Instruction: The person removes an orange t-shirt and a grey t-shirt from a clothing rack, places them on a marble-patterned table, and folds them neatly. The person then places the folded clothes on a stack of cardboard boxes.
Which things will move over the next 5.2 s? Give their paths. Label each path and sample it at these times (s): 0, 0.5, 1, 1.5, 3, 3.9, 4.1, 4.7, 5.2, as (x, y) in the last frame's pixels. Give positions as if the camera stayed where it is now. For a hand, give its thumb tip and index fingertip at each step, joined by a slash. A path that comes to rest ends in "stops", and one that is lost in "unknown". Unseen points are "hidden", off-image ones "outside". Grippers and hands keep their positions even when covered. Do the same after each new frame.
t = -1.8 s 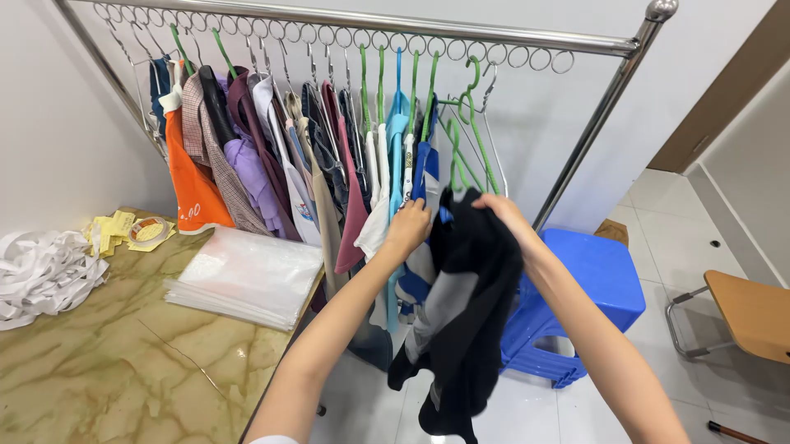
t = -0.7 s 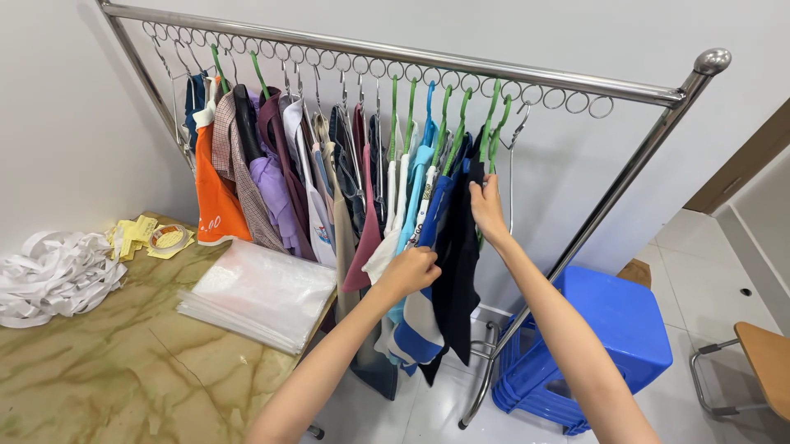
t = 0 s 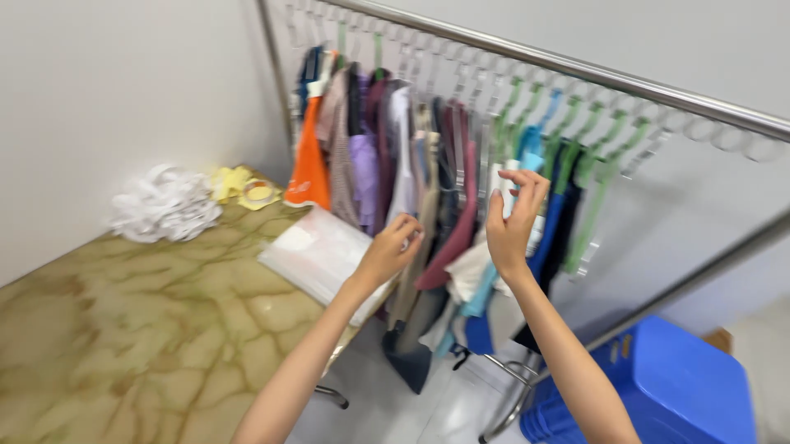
orange t-shirt: hidden outside outside outside (429, 314) (475, 364) (474, 357) (453, 350) (442, 380)
left hand: (420, 239)/(422, 233) (125, 275)/(138, 274) (40, 347)/(43, 348) (48, 363)/outside (387, 292)/(393, 300) (468, 322)/(469, 331) (454, 306)/(454, 310) (421, 306)/(411, 291) (462, 343)/(466, 326)
right hand: (497, 194)/(500, 177) (271, 207)/(260, 207) (151, 253)/(136, 248) (156, 257)/(142, 254) (455, 277)/(461, 247) (470, 322)/(478, 332) (488, 317)/(490, 325) (488, 331)/(493, 338) (470, 337)/(477, 343)

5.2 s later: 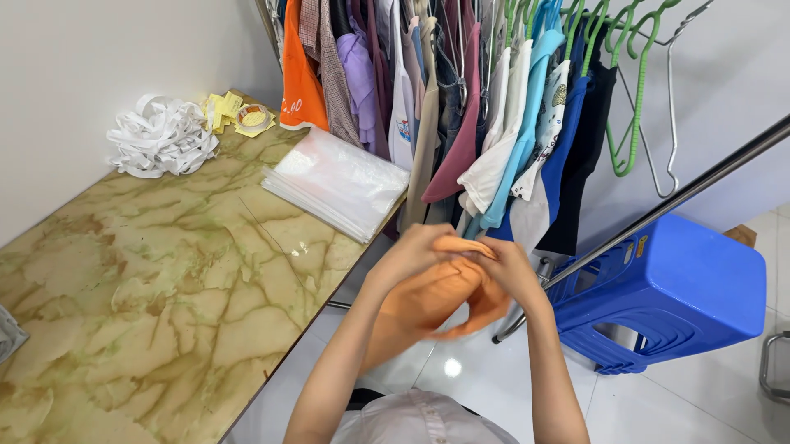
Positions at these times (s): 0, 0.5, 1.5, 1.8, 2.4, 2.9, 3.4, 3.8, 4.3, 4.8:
orange t-shirt: (432, 296) (468, 277) (486, 243) (471, 256) (417, 247) (431, 254) (401, 272) (399, 291) (397, 289) (419, 274)
green plastic hanger: (630, 101) (630, 101) (630, 101) (630, 84) (631, 88) (612, 218) (595, 186) (526, 150) (466, 178) (455, 195)
left hand: (454, 260)/(459, 244) (474, 246)/(460, 250) (420, 168)/(422, 177) (469, 193)/(470, 195) (444, 167)/(447, 172) (451, 179)/(453, 185) (441, 201)/(439, 206) (440, 235)/(432, 239) (422, 211)/(424, 218) (357, 198)/(361, 182)
right hand: (465, 255)/(472, 261) (459, 259)/(458, 255) (597, 203)/(589, 214) (615, 135)/(651, 116) (612, 156)/(613, 174) (628, 191)/(614, 212) (652, 217)/(586, 215) (600, 180)/(561, 214) (513, 184)/(497, 219) (510, 172)/(523, 204)

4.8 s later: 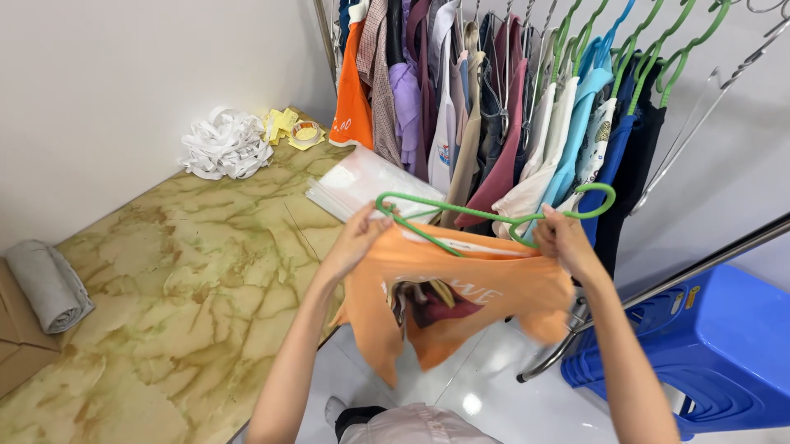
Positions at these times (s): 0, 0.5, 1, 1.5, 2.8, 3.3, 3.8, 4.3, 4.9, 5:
orange t-shirt: (444, 296) (446, 317) (454, 320) (474, 326) (497, 315) (468, 292) (538, 326) outside (758, 437) (755, 434)
green plastic hanger: (488, 222) (486, 231) (489, 234) (495, 241) (516, 228) (491, 200) (591, 235) (666, 262) (690, 246) (680, 247)
left hand: (392, 215)/(397, 201) (411, 262)/(418, 257) (392, 260)/(380, 252) (378, 254)/(360, 266) (436, 234)/(429, 233) (400, 202)/(391, 195) (484, 216)/(477, 206) (574, 240)/(614, 234) (600, 225)/(611, 199) (609, 236)/(632, 210)
right hand: (545, 205)/(557, 238) (541, 208)/(543, 234) (543, 212)/(548, 240) (537, 217)/(553, 241) (507, 199)/(522, 230) (616, 290)/(608, 281) (626, 320)/(616, 312) (755, 347)/(702, 292) (756, 332)/(712, 283) (747, 332)/(702, 279)

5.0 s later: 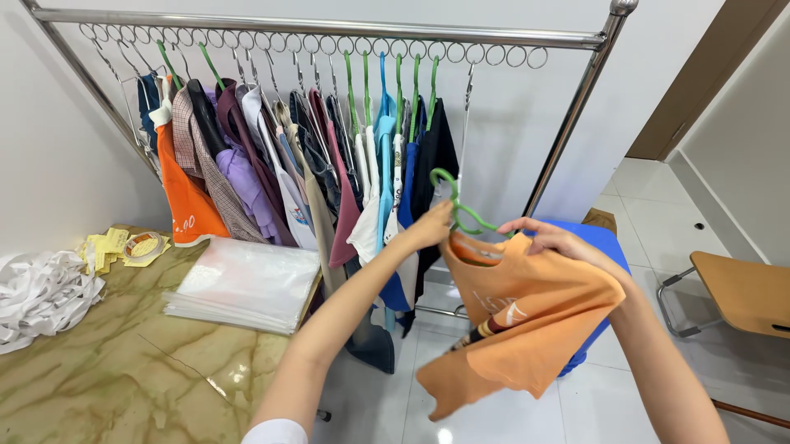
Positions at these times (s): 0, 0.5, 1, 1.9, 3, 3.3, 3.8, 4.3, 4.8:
orange t-shirt: (525, 314) (512, 300) (448, 262) (429, 295) (435, 247) (415, 243) stops
green plastic hanger: (464, 215) (462, 170) (452, 126) (468, 155) (449, 108) (444, 122) stops
left hand: (448, 226)/(454, 201) (421, 198)/(428, 188) (415, 206)/(410, 193) (405, 204)/(405, 194) (402, 202)/(405, 195) (404, 208)/(405, 196) (185, 251)/(187, 246) outside outside
right hand: (532, 253)/(500, 231) (500, 222)/(491, 191) (449, 184)/(450, 161) (448, 210)/(444, 197) (432, 182)/(434, 161) (421, 193)/(430, 172) (257, 198)/(257, 187) (71, 316)/(69, 324) (87, 397)/(102, 383)

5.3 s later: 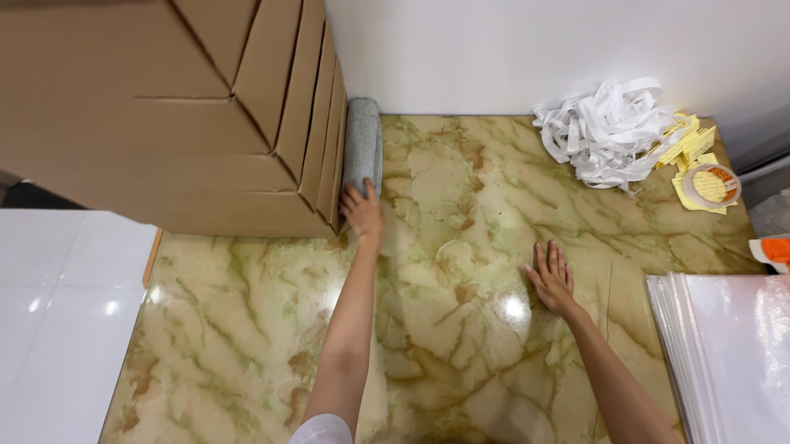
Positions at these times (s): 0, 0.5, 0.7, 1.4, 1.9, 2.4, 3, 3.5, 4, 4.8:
grey t-shirt: (362, 148) (417, 201) (498, 265) (576, 358) outside outside outside outside outside outside
left hand: (378, 209)/(365, 179) (432, 245)/(417, 221) (490, 306)/(478, 290) (548, 333)/(502, 298) (585, 371)/(550, 348) outside outside outside outside outside
right hand: (525, 266)/(535, 242) (529, 269)/(536, 258) (516, 293)/(531, 289) (640, 372)/(632, 353) outside outside outside outside outside outside

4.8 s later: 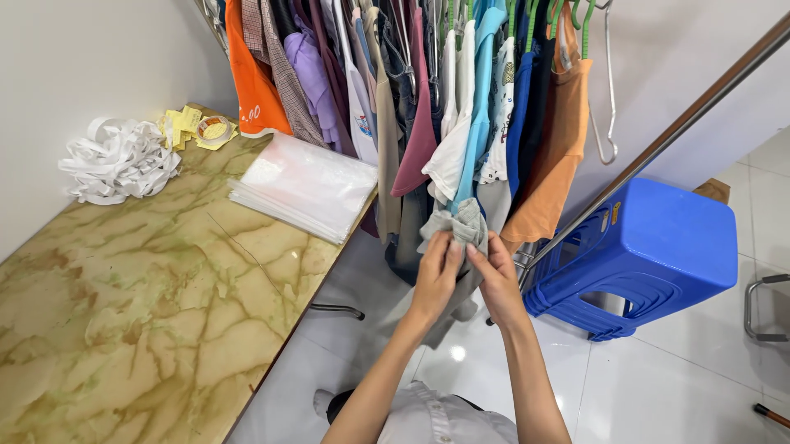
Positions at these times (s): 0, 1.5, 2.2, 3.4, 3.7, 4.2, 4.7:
grey t-shirt: (454, 253) (425, 233) (417, 252) (405, 280) (419, 286) (416, 269) (458, 280)
metal wire hanger: (606, 86) (604, 66) (617, 102) (624, 216) (571, 196) (467, 229) (466, 225)
left hand: (458, 239)/(467, 241) (459, 174)/(456, 180) (430, 160)/(429, 167) (438, 223)/(434, 229) (447, 225)/(438, 237) (369, 181)/(372, 189) (383, 229)/(386, 220)
right hand: (469, 243)/(467, 237) (592, 106)/(599, 96) (603, 183)/(594, 201) (603, 229)/(591, 265) (556, 225)/(552, 258) (493, 232)/(500, 256) (469, 217)/(477, 222)

